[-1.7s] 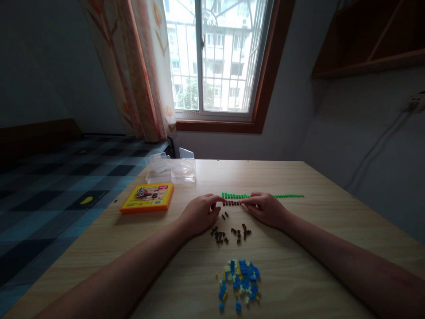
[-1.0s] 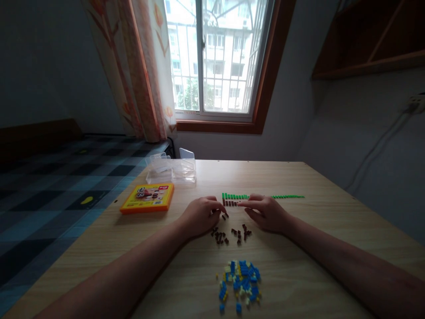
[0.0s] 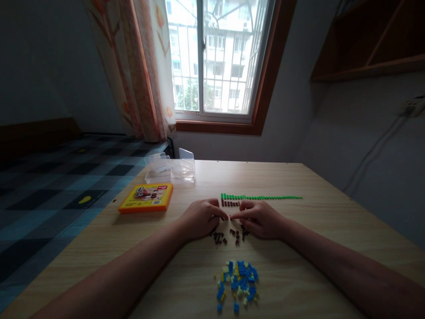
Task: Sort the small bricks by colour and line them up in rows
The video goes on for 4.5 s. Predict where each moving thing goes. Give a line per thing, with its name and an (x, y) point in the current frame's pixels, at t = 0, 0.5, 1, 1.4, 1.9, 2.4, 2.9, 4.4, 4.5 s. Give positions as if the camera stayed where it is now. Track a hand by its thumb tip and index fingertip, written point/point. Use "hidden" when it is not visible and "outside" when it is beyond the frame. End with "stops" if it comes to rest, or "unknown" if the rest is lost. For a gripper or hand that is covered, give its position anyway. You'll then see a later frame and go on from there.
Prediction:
thin brown brick: (230, 218) (244, 209) (241, 205) stops
left hand: (216, 218)/(229, 220) (215, 216)/(226, 218) (215, 215)/(226, 217) (216, 216)/(226, 216) (216, 216)/(226, 217) (216, 216)/(226, 218) (216, 213)/(228, 210) (214, 217)/(223, 222) (214, 218)/(227, 219)
right hand: (244, 221)/(232, 220) (253, 210)/(244, 210) (250, 207)/(241, 204) (250, 207)/(241, 204) (251, 207)/(240, 204) (250, 207)/(240, 204) (251, 207)/(240, 204) (251, 208)/(241, 206) (247, 211)/(237, 211)

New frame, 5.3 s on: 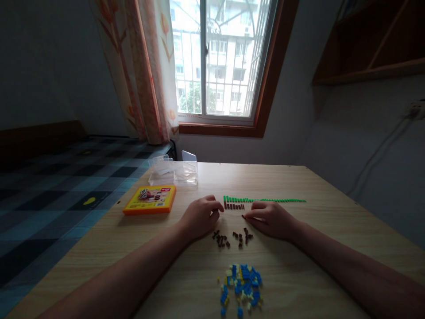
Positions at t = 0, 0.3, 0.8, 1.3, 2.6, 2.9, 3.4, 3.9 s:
thin brown brick: (243, 217) (248, 212) (246, 207) stops
left hand: (216, 211)/(223, 214) (215, 211)/(222, 213) (215, 210)/(222, 212) (215, 210)/(222, 213) (217, 231)/(215, 228) (220, 228)/(215, 222) stops
right hand: (249, 219)/(245, 221) (252, 213)/(250, 217) (248, 207)/(247, 209) (248, 207)/(246, 209) (251, 227)/(248, 233) (253, 231)/(249, 227) (253, 232)/(250, 234) (256, 226)/(254, 228)

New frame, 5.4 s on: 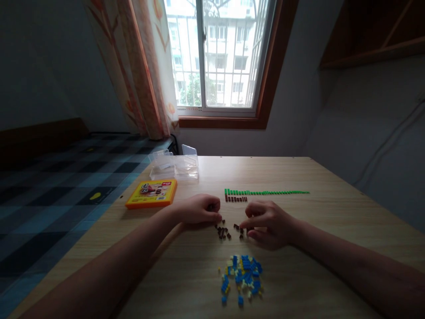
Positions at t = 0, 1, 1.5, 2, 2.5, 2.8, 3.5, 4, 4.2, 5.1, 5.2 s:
small brown brick: (241, 228) (239, 218) (239, 218) (240, 217) (240, 213) stops
small brown brick: (242, 232) (242, 232) (242, 232) (242, 232) (242, 232) (242, 232) (241, 233) (242, 220) (241, 218) hidden hidden
right hand: (250, 235)/(243, 232) (250, 221)/(241, 219) (246, 220)/(239, 220) (241, 216)/(241, 218) (242, 208)/(239, 212) (244, 217)/(243, 223) (244, 236)/(244, 236) (244, 217)/(243, 222) (243, 220)/(242, 225) (241, 233)/(239, 236) (241, 232)/(240, 235)

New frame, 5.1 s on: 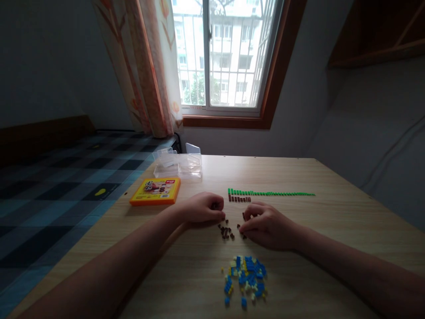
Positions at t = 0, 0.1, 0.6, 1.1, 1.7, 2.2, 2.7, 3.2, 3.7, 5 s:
small brown brick: (241, 229) (242, 229) (245, 223) (244, 223) (244, 220) stops
left hand: (225, 217)/(216, 214) (225, 217)/(216, 215) (225, 218)/(217, 215) (225, 218)/(216, 216) (225, 218)/(215, 215) (225, 218)/(216, 215) (225, 218)/(216, 215) (225, 219)/(216, 216) (225, 218)/(216, 215) (219, 227)/(217, 216)
right hand: (245, 233)/(242, 236) (245, 232)/(243, 235) (247, 222)/(247, 227) (253, 221)/(245, 226) (257, 215)/(249, 224) (258, 214)/(244, 219) (263, 213)/(257, 225) (263, 217)/(252, 217) (255, 213)/(242, 213) (258, 225)/(244, 227)

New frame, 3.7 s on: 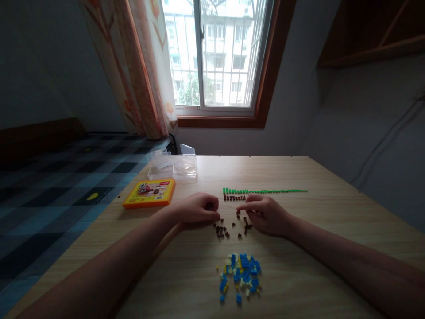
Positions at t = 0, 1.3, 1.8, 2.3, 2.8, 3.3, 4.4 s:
small brown brick: (238, 212) (238, 212) (238, 212) (238, 212) (238, 211) (253, 205) (247, 199)
left hand: (220, 218)/(211, 216) (214, 227)/(212, 216) (223, 222)/(212, 217) (217, 221)/(212, 216) (221, 220)/(211, 215) stops
right hand: (249, 212)/(236, 213) (252, 223)/(238, 226) (248, 229)/(234, 228) (253, 207)/(241, 210) (253, 210)/(239, 213) (258, 204)/(255, 208) (252, 200)/(243, 198)

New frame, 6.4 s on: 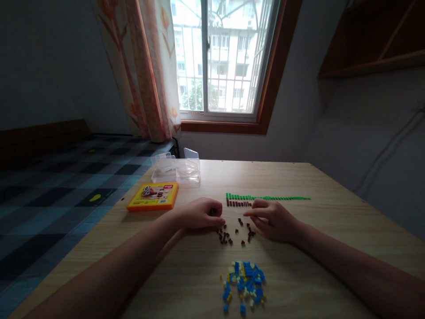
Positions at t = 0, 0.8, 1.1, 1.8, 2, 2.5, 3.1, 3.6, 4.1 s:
small brown brick: (240, 220) (254, 205) stops
small brown brick: (241, 223) (241, 223) (241, 223) (241, 223) (244, 222) (256, 205) (256, 204) hidden hidden
right hand: (254, 217)/(244, 217) (257, 205)/(255, 207) (256, 204)/(254, 206) (251, 223)/(243, 224) (252, 222)/(245, 223) (258, 204)/(257, 207) (259, 203)/(257, 206) (259, 219)/(254, 223) (260, 227)/(253, 234)

